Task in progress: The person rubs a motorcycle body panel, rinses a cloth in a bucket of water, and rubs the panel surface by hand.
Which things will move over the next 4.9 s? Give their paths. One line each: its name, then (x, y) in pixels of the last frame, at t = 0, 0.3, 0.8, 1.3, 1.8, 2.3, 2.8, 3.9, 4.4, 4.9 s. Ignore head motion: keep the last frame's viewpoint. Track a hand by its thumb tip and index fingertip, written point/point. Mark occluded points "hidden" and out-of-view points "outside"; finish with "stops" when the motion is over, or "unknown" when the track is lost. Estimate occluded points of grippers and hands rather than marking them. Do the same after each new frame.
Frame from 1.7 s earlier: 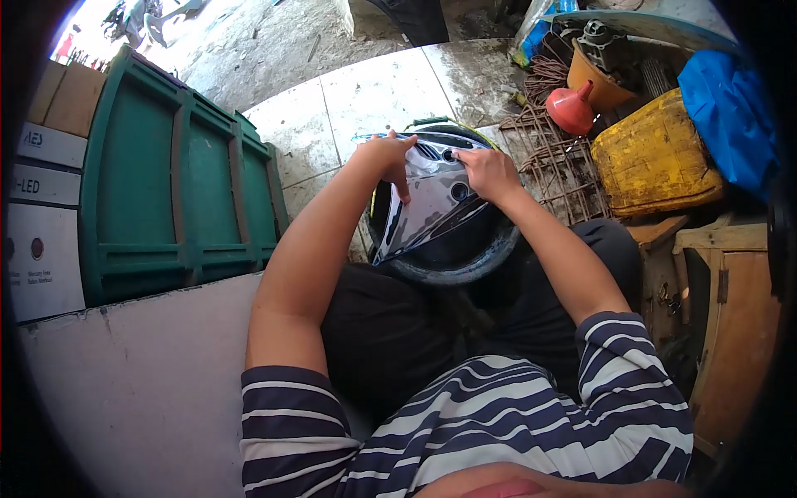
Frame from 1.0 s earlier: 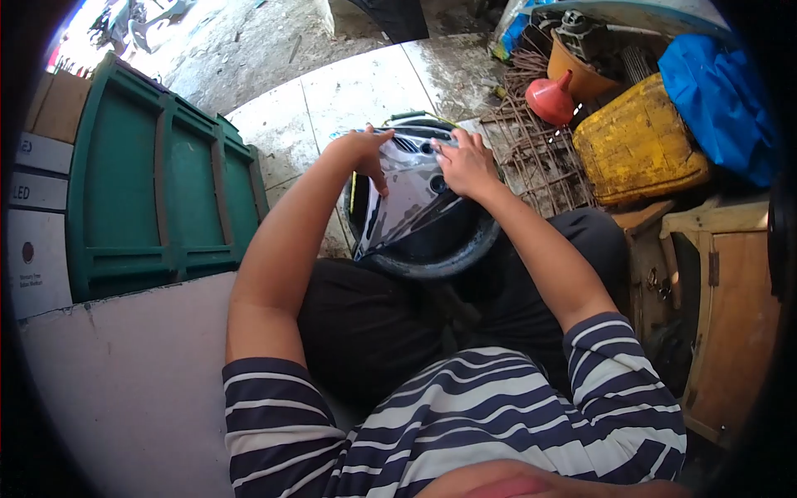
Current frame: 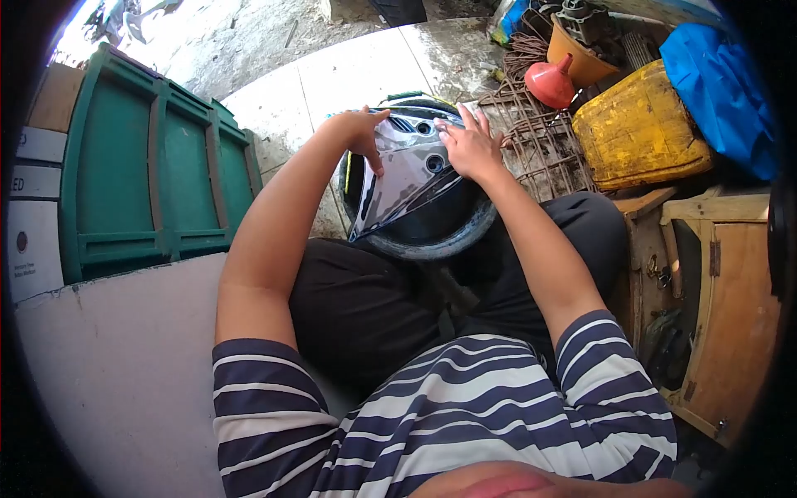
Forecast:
right hand: (446, 137)/(440, 125) (446, 145)/(442, 130) (444, 137)/(442, 123) (444, 145)/(442, 130) (450, 154)/(448, 137) (449, 145)/(448, 132) (454, 151)/(452, 135) (455, 149)/(454, 132) (455, 151)/(455, 134) (451, 146)/(448, 129)

